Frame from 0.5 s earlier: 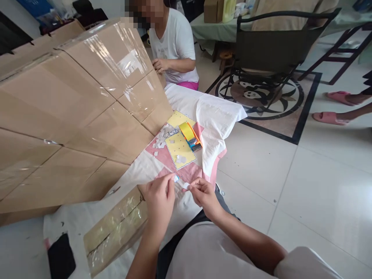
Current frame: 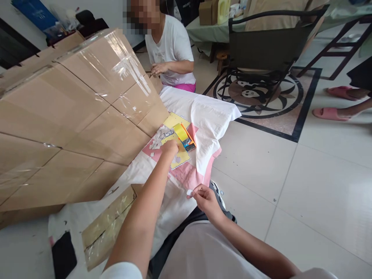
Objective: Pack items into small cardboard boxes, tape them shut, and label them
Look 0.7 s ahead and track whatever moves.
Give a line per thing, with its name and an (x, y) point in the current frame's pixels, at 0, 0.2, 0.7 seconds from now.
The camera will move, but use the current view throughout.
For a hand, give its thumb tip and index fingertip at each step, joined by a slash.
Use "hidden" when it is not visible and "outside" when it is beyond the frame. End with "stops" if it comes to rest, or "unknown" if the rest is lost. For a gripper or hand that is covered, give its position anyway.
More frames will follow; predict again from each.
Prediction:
small white label: (189, 192) (191, 192) (158, 187)
right hand: (190, 192)/(194, 195) (192, 190)/(195, 194) (159, 189)/(156, 189)

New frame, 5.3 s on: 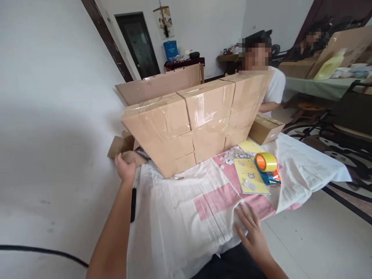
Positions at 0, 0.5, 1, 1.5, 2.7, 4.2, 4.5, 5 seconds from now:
small cardboard box: (123, 150) (125, 145) (115, 153) (145, 205) (194, 227) (196, 219) (197, 220) (201, 221)
flat plastic packet: (142, 153) (142, 153) (142, 153) (158, 265) (184, 224) (193, 216) (193, 216) hidden
left hand: (134, 159)/(126, 154) (142, 147)/(137, 147) (128, 156)/(125, 158) (126, 252)/(134, 244) (172, 267)/(186, 256) (175, 245)/(166, 228) (178, 246)/(179, 223) (199, 246)/(194, 225)
right hand: (236, 226)/(234, 210) (236, 224)/(234, 207) (235, 223)/(231, 206) (177, 234)/(166, 215) (204, 208)/(202, 214) (240, 203)/(228, 185) (229, 205)/(219, 184) (232, 207)/(225, 197)

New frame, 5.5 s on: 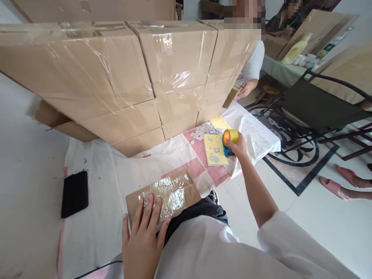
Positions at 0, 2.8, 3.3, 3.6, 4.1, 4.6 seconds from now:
small cardboard box: (164, 200) (160, 186) stops
tape dispenser with yellow roll: (231, 142) (229, 200) (237, 158) (239, 145) stops
strip of clear tape: hidden hidden hidden (144, 221) (174, 204) (167, 194)
right hand: (228, 140)/(236, 132) (265, 184)/(242, 208) unknown

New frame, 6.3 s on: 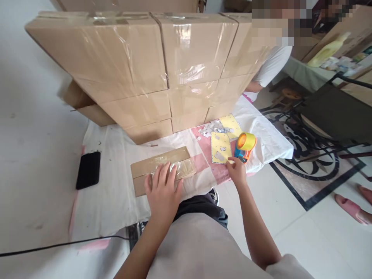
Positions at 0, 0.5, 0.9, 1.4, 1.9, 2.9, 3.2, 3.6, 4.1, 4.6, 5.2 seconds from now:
small cardboard box: (163, 170) (166, 169) (165, 168) (165, 170) (165, 170) (165, 170) (165, 170) (172, 167) (171, 167) (171, 167) (170, 171)
small white label: hidden (219, 155) (219, 155) (220, 154) (221, 164) (228, 166) (216, 171) (198, 161) (192, 160) (194, 159) hidden
left hand: (178, 178)/(176, 166) (183, 176)/(181, 162) (183, 177)/(182, 161) (198, 179)/(198, 168) (217, 163)/(216, 167) (227, 165)/(224, 167) (214, 173)/(214, 173) (163, 157)/(156, 153) (163, 157)/(158, 154) (163, 157)/(158, 155) (162, 161)/(158, 158)
right hand: (227, 162)/(227, 159) (225, 152)/(217, 147) (223, 152)/(217, 153) (226, 153)/(222, 152) (230, 163)/(227, 163) (233, 165)/(232, 165) (219, 171)/(219, 172) (200, 160)/(200, 163) (192, 158)/(195, 162) (197, 161)/(193, 167) (188, 184)/(187, 158)

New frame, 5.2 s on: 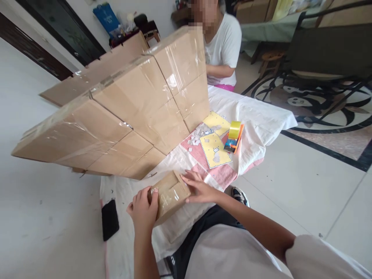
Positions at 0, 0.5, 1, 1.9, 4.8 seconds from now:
small cardboard box: (167, 196) (168, 202) (319, 122) (218, 95) (218, 95)
left hand: (154, 191)/(153, 188) (147, 201)/(144, 200) (196, 202)/(200, 199) (195, 201)/(198, 202) (105, 170)/(102, 165)
right hand: (185, 203)/(179, 177) (189, 220)/(182, 180) (307, 143)/(356, 128) (227, 87)/(229, 84) (101, 154)/(106, 151)

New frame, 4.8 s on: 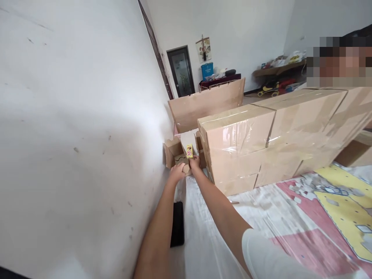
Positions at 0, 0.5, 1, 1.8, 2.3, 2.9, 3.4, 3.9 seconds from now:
small cardboard box: (176, 154) (176, 153) (173, 167) (209, 235) (235, 260) (260, 259) (284, 265) (288, 270)
yellow snack box: (189, 151) (189, 152) (199, 169) (238, 233) (279, 254) outside (296, 273) (273, 269)
left hand: (188, 170)/(186, 164) (186, 170)/(186, 165) (184, 186)/(187, 181) outside/(237, 268) outside outside outside outside

